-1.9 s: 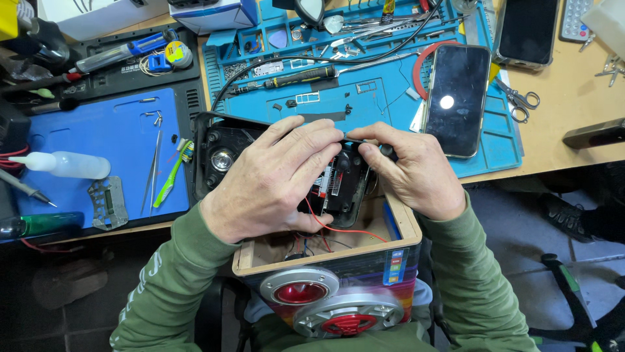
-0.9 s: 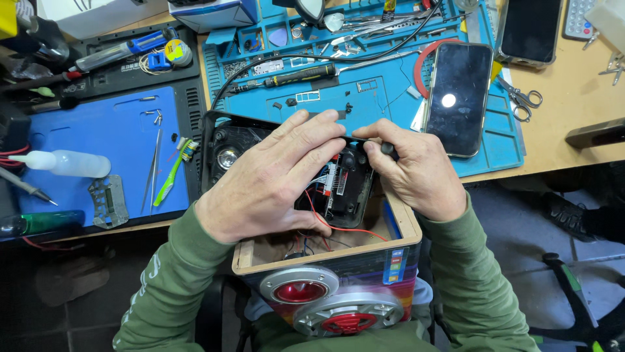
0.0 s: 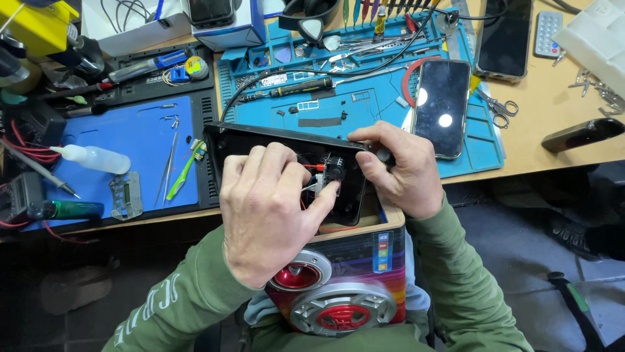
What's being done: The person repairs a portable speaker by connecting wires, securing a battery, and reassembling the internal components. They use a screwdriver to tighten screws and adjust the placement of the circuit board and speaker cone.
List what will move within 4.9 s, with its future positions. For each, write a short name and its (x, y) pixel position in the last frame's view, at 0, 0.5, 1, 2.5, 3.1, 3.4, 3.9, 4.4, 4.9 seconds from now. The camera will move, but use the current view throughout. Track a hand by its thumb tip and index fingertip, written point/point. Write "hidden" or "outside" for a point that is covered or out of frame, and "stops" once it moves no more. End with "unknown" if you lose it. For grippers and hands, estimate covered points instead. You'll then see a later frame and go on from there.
small circuit board with wires: (328, 174) (324, 178) (325, 181) (308, 192) (294, 202) (298, 191) (297, 185) stops
black-handled screwdriver: (382, 154) (381, 158) (381, 159) (391, 152) (388, 150) (384, 151) (386, 113) (423, 93) (346, 149)
left hand: (335, 176)/(300, 185) (325, 185)/(305, 181) (317, 193)/(304, 189) (306, 195)/(294, 189) (297, 201)/(286, 198) (301, 199)/(290, 190) (300, 194)/(288, 186) stops
right hand: (360, 148)/(353, 136) (354, 163)/(349, 141) (357, 171)/(346, 145) (359, 152)/(355, 137) (367, 152)/(356, 138) (364, 150)/(353, 144) (358, 112)/(358, 108) (338, 97)/(347, 96) (322, 149)/(327, 151)

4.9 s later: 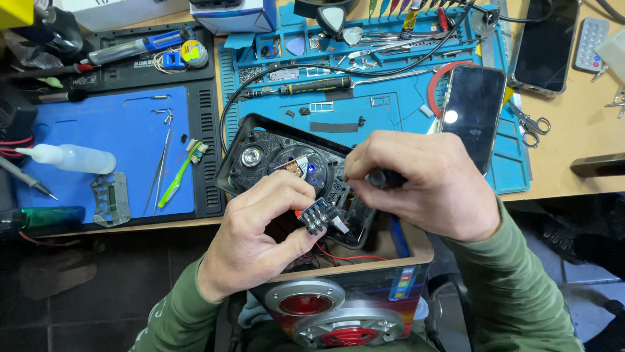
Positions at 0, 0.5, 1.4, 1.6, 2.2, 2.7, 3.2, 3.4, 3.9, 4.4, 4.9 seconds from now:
black speaker control panel: (303, 176) (303, 176) (303, 176) (303, 176) (303, 176) (303, 176) (303, 176) (303, 176) (303, 176) (304, 177) (317, 171)
black-handled screwdriver: (384, 179) (378, 195) (385, 204) (383, 208) (380, 207) (377, 205) (367, 199) (363, 203) (408, 163) (401, 162) (415, 185)
right hand: (353, 175)/(361, 180) (337, 201)/(331, 200) (339, 206)/(332, 202) (339, 207)/(327, 200) (336, 209)/(329, 203) (328, 208)/(324, 200) (324, 207)/(318, 197) (321, 204)/(314, 199) (347, 181)/(339, 163) (366, 175)/(364, 156) (376, 184)/(374, 142)

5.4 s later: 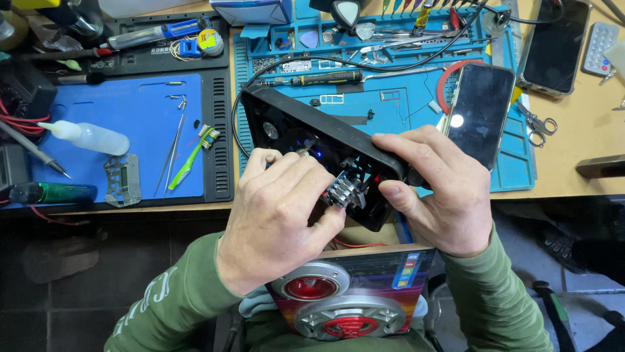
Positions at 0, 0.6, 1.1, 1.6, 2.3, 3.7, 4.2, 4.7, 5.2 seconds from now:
black speaker control panel: (324, 152) (323, 151) (325, 148) (327, 148) (325, 148) (327, 151) (320, 148) (314, 152) (299, 189)
small circuit board with wires: (345, 192) (349, 187) (348, 189) (344, 188) (320, 189) (346, 198) (352, 185) (349, 190) hidden
black-handled screwdriver: (415, 178) (417, 181) (420, 178) (423, 173) (425, 162) (423, 179) (413, 186) (410, 190) (417, 210)
left hand: (333, 195)/(321, 197) (336, 186)/(321, 190) (336, 191)/(321, 196) (334, 197)/(325, 190) (317, 192)/(313, 189) (332, 205)/(319, 205) (357, 201)/(333, 186) (352, 209)/(352, 132) (325, 186)/(323, 195)
right hand: (387, 183)/(380, 137) (385, 190)/(382, 144) (391, 182)/(385, 138) (395, 177)/(387, 134) (391, 160)/(386, 125) (386, 178)/(384, 142) (378, 187)/(375, 146) (379, 197)/(374, 152) (397, 258)/(371, 190)

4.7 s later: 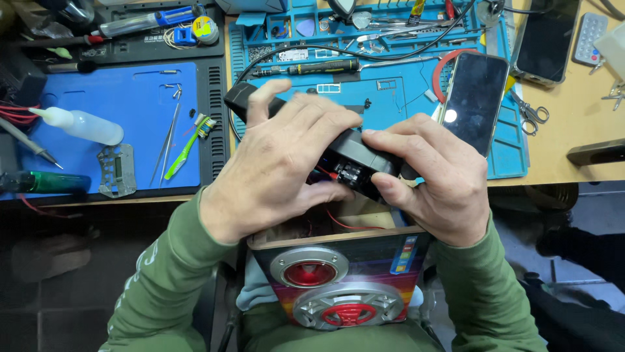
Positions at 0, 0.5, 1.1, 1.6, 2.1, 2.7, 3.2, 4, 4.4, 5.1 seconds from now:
black speaker control panel: (312, 139) (298, 172) (314, 164) (317, 171) (319, 166) (317, 166) (315, 167) (316, 164) (317, 160) (319, 156)
black-handled screwdriver: (409, 171) (416, 191) (412, 213) hidden hidden hidden hidden hidden hidden hidden
left hand: (351, 194)/(352, 115) (325, 169)/(323, 178) (326, 168)/(316, 184) (329, 206)/(313, 215) (327, 180)/(321, 194) (328, 183)/(323, 194) (321, 176)/(314, 194) (314, 211)/(329, 177) (325, 215)/(319, 192) (318, 187)/(320, 190)
right hand: (379, 177)/(373, 135) (398, 236)/(370, 173) (357, 238)/(355, 210) (372, 267)/(382, 157) (336, 271)/(386, 148) (324, 261)/(384, 149) (323, 262)/(384, 152) (324, 256)/(385, 149) (326, 252)/(378, 152) (323, 250)/(379, 154)

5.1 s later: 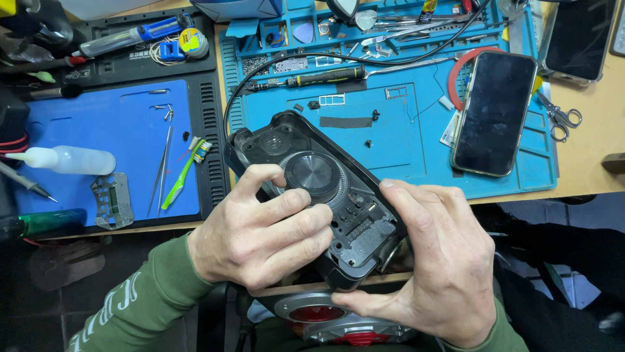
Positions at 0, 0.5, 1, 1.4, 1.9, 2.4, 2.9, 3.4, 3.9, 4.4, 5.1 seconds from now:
wooden speaker cabinet with colorful front: (334, 305) (334, 305) (334, 305) (334, 305) (354, 308) (354, 299) (349, 293) (347, 292) (336, 284) stops
black speaker control panel: (317, 196) (319, 196) (319, 196) (319, 196) (313, 213) (309, 218) (326, 189) (314, 202) (319, 189) (302, 184) (294, 177)
small circuit board with wires: hidden hidden hidden hidden hidden hidden (371, 205) (362, 207) (361, 188) (344, 184) (343, 190)
black-handled screwdriver: hidden hidden hidden hidden (450, 214) (445, 216) (441, 213) (435, 210) (466, 150) (444, 136) (417, 118)
left hand: (317, 239)/(320, 234) (322, 236)/(322, 232) (317, 240)/(321, 230) (312, 225)/(330, 208) (334, 250)/(349, 225) (367, 238)/(375, 192) (367, 222)/(371, 168) (370, 209)/(364, 178) (370, 204)/(338, 158) (350, 193)/(323, 164) (352, 195)/(324, 160)
right hand: (327, 297)/(385, 189) (328, 293)/(391, 184) (328, 294)/(392, 184) (337, 288)/(402, 176) (456, 265)/(429, 165) (436, 245)/(408, 171) (431, 243)/(413, 166) (434, 248)/(411, 166) (429, 136)/(427, 118) (372, 121)/(379, 111) (393, 117)/(394, 116)

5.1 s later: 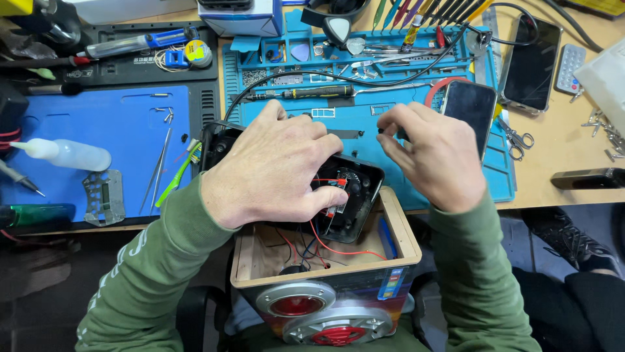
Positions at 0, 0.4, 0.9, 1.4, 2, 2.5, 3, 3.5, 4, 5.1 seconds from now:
black speaker control panel: (293, 181) (289, 184) (285, 181) (273, 178) (275, 180) (276, 182) (278, 181) (277, 188) (281, 184) (288, 179)
small circuit board with wires: (337, 194) (336, 194) (332, 192) (320, 193) (319, 194) (320, 196) (322, 195) (322, 207) (325, 203) (333, 197)
black-handled screwdriver: (402, 134) (386, 178) (378, 163) (365, 164) (470, 126) (461, 132) (380, 152) (337, 174) (330, 182) (330, 178)
left hand: (345, 198)/(321, 167) (347, 201)/(318, 166) (339, 212)/(321, 165) (291, 187)/(310, 153) (301, 186)/(314, 153) (302, 187)/(311, 158) (302, 172)/(318, 151) (341, 179)/(333, 174) (333, 167)/(327, 166) (340, 173)/(342, 167)
right hand: (382, 132)/(384, 131) (348, 180)/(349, 174) (346, 169)/(347, 170) (341, 161)/(344, 167) (361, 150)/(372, 170) (333, 159)/(367, 167) (333, 169)/(340, 127) (318, 184)/(323, 152) (312, 188)/(291, 160) (361, 152)/(329, 161)

